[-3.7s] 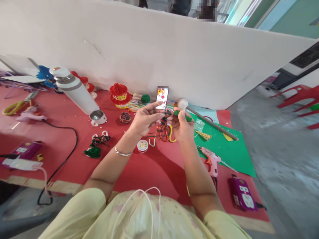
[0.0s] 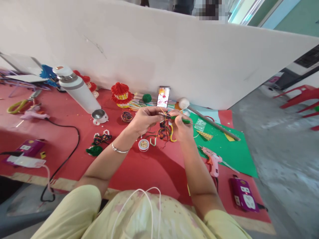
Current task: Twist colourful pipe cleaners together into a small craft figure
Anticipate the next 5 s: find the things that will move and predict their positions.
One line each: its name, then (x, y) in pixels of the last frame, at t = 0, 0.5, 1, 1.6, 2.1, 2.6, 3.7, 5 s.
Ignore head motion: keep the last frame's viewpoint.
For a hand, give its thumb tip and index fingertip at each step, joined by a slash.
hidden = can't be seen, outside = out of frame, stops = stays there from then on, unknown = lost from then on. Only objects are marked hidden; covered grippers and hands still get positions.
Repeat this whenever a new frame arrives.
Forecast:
green-handled crochet hook: (181, 119) (182, 120) (182, 121) (183, 122) (185, 120) (183, 119) (187, 127) (182, 118)
multicoloured braided craft piece: (164, 124) (165, 125) (165, 124) (165, 123) (164, 127) (164, 127) (152, 136) (163, 125)
left hand: (166, 119)/(167, 111) (168, 119)/(166, 109) (167, 118)/(165, 106) (166, 114)/(163, 102) (168, 122)/(168, 110) (164, 122)/(166, 110) (160, 132)/(165, 119) (164, 120)/(163, 105)
right hand: (176, 116)/(169, 116) (175, 115)/(170, 115) (174, 117)/(170, 114) (174, 117)/(171, 114) (175, 116)/(170, 117) (179, 114)/(173, 115) (176, 133)/(173, 128) (181, 109)/(174, 113)

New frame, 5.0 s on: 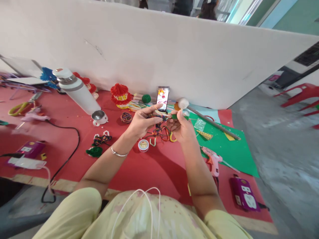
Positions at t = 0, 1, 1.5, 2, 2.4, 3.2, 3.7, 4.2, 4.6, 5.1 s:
green-handled crochet hook: (180, 118) (186, 129) (187, 132) (186, 130) (171, 114) (166, 105) (170, 110) (175, 110) (177, 110) (182, 109)
multicoloured braided craft piece: (161, 125) (151, 135) (150, 136) (149, 131) (159, 115) (153, 108) (156, 109) (159, 110) (162, 112) (166, 109)
right hand: (179, 109)/(172, 113) (172, 130)/(173, 127) (172, 133)/(172, 131) (172, 128)/(169, 126) (169, 108)/(167, 110) (164, 98)/(162, 100) (163, 106)/(158, 101) (168, 103)/(163, 101) (171, 103)/(166, 102) (177, 101)/(171, 100)

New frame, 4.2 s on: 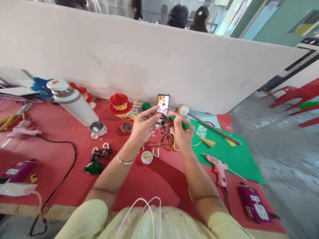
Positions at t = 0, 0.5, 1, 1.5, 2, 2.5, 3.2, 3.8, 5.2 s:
green-handled crochet hook: (181, 123) (184, 123) (190, 122) (182, 124) (180, 126) (181, 122) (181, 124) (181, 123) (176, 132)
multicoloured braided craft piece: (165, 123) (168, 125) (173, 122) (168, 125) (164, 125) (162, 128) (162, 129) (162, 126) (162, 125)
left hand: (163, 116)/(161, 108) (162, 119)/(159, 122) (164, 120)/(159, 117) (167, 121)/(149, 95) (163, 118)/(145, 94) (160, 119)/(154, 100) (161, 121)/(149, 97) (161, 121)/(146, 94) (160, 121)/(155, 101)
right hand: (175, 116)/(169, 113) (178, 116)/(171, 114) (184, 114)/(176, 112) (175, 118)/(169, 116) (169, 120)/(167, 117) (174, 118)/(168, 117) (173, 119)/(169, 119) (175, 117)/(165, 116) (167, 126)/(164, 120)

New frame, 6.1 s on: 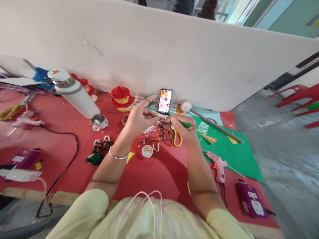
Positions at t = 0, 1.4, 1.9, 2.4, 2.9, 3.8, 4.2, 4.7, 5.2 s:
green-handled crochet hook: (183, 124) (186, 124) (181, 124) (180, 125) (187, 125) (179, 126) (187, 124) (190, 127) (182, 120)
left hand: (160, 120)/(157, 97) (159, 121)/(164, 108) (163, 117)/(161, 99) (166, 115)/(162, 95) (163, 121)/(164, 102) (167, 115)/(164, 102) (164, 119)/(167, 106) (162, 122)/(166, 109) (166, 116)/(162, 96)
right hand: (172, 119)/(165, 121) (176, 121)/(169, 122) (169, 120)/(164, 117) (173, 123)/(170, 115) (176, 128)/(173, 120) (169, 122)/(168, 114) (179, 127)/(173, 118) (178, 130)/(173, 122) (178, 116)/(168, 114)

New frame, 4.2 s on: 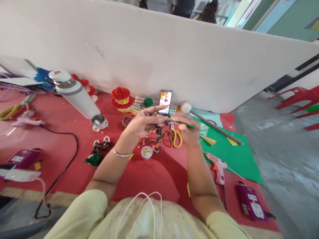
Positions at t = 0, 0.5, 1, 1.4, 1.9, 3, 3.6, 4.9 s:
green-handled crochet hook: (187, 125) (189, 128) (181, 121) (184, 123) (187, 126) (181, 125) (184, 125) (183, 134)
left hand: (163, 121)/(167, 107) (161, 123)/(166, 111) (166, 117)/(162, 97) (165, 117)/(165, 103) (164, 118)/(164, 104) (167, 121)/(167, 107) (166, 119)/(166, 108) (162, 118)/(163, 112)
right hand: (178, 128)/(173, 120) (177, 132)/(173, 123) (178, 117)/(168, 116) (178, 122)/(171, 116) (176, 128)/(173, 119) (174, 122)/(169, 116) (177, 122)/(170, 118) (165, 126)/(162, 119)

